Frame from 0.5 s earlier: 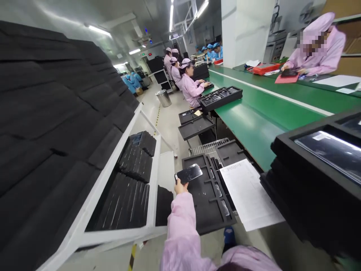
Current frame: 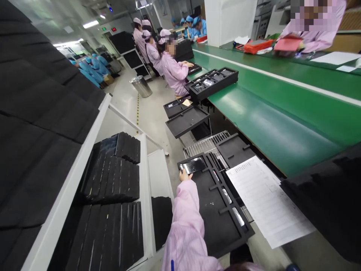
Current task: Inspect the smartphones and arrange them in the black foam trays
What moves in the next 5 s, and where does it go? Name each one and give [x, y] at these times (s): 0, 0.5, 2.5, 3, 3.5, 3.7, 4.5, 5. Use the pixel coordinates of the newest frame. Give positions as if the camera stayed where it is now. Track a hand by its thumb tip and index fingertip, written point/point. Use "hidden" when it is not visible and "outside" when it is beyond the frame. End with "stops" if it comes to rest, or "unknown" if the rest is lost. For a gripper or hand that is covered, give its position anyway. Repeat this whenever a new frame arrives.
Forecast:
black foam tray with notched dividers: [212, 205] [212, 205] [222, 192] [216, 199] hidden hidden hidden hidden
black smartphone: [192, 166] hidden [192, 159] [192, 159] hidden hidden hidden hidden
black smartphone with small label: hidden [232, 209] [244, 196] [254, 210] hidden hidden hidden hidden

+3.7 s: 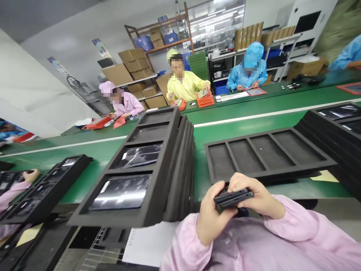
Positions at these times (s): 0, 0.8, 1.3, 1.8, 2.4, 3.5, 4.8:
black smartphone with small label: [232, 196] [283, 153] [270, 158] [263, 152] [261, 152] [261, 151] [246, 151]
black smartphone with small label: [235, 201] [285, 156] [272, 161] [265, 155] [262, 154] [262, 153] [243, 152]
left hand: [231, 212]/[222, 192] [270, 156]/[274, 152] [262, 160]/[264, 157] [256, 157]/[259, 154] [254, 155]/[257, 153] [256, 154]/[257, 152] [237, 142]/[236, 136]
right hand: [242, 207]/[234, 196] [293, 152]/[288, 147] [278, 156]/[274, 151] [268, 152]/[266, 149] [266, 149]/[265, 148] [266, 149]/[265, 147] [242, 136]/[238, 136]

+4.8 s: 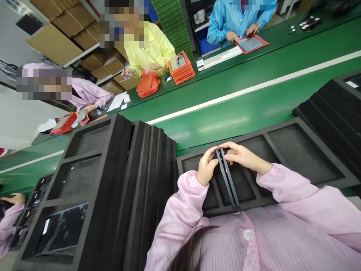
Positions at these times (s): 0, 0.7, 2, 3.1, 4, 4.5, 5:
black smartphone with small label: [230, 178] [231, 179] [245, 189] [232, 172] [237, 188] [236, 192] [236, 211]
black smartphone with small label: [226, 180] [226, 178] [253, 210] [231, 172] hidden hidden hidden
left hand: [219, 159]/[218, 147] [223, 160]/[219, 148] [234, 213]/[235, 190] [228, 181]/[227, 180] [207, 182]/[214, 166] [239, 208]/[236, 183] [240, 232]/[236, 201]
right hand: [223, 156]/[219, 149] [225, 159]/[220, 149] [247, 209]/[243, 199] [233, 172]/[231, 168] [242, 188]/[237, 189] [258, 190]/[247, 166] outside

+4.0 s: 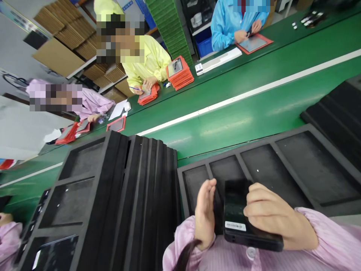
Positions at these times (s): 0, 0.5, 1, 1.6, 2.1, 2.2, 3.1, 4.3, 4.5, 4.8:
black foam tray with four slots: [265, 175] [265, 175] [265, 175] [265, 175] [265, 175] [265, 175] [265, 175] [265, 175] [253, 187] [304, 149]
black smartphone with small label: [245, 215] [244, 217] [246, 247] [240, 219] [306, 165] [309, 167] [315, 167] [315, 167] [315, 167] outside
black smartphone with small label: hidden hidden hidden hidden [247, 225] [266, 233] [265, 244] [271, 183] [274, 186] outside
left hand: [210, 211]/[217, 186] [250, 251]/[244, 213] outside/[246, 242] [228, 222]/[226, 198] [244, 219]/[240, 207] [264, 228]/[257, 213] [251, 213]/[257, 212] unknown
right hand: [252, 230]/[246, 227] [275, 239]/[257, 203] unknown

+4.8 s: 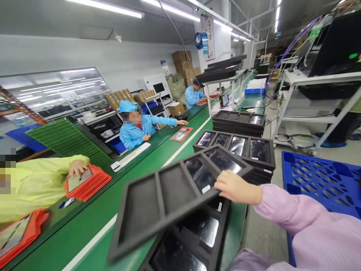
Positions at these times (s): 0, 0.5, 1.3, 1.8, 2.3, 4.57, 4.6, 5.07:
black foam tray with four slots: [180, 191] [214, 150] [202, 145] stops
black smartphone with small label: [200, 175] [228, 144] stops
smartphone with blue lenses and white label: hidden outside outside [184, 263] stops
smartphone with blue lenses and white label: [176, 256] [176, 256] [194, 222] [197, 225] stops
smartphone with gold lenses and white label: [201, 225] [201, 225] [201, 225] [191, 198] [198, 203] [204, 196] stops
right hand: [219, 192]/[217, 188] [217, 160]/[221, 160] [198, 205]/[194, 204] [206, 196]/[202, 190] [209, 197]/[208, 194] unknown

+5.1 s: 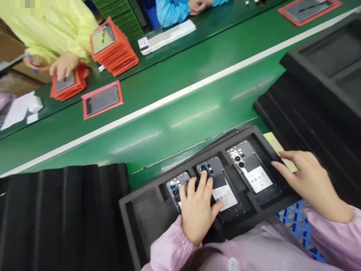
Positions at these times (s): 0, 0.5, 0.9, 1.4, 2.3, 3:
smartphone with blue lenses and white label: [182, 192] [190, 205] [187, 218] [220, 195] [239, 230] [225, 209]
smartphone with blue lenses and white label: [221, 190] [221, 190] hidden hidden [240, 235] [230, 206]
smartphone with gold lenses and white label: [254, 172] [257, 174] [229, 203] [239, 222] [251, 264] [237, 212]
left hand: [219, 197]/[212, 180] [180, 205]/[171, 202] [184, 215]/[184, 204] [211, 200]/[205, 184] outside/[227, 227] [210, 167]/[211, 158]
right hand: [275, 163]/[277, 160] [255, 163]/[261, 164] [230, 185]/[237, 189] [216, 184]/[218, 180] [236, 213]/[232, 207] [234, 202]/[221, 183]

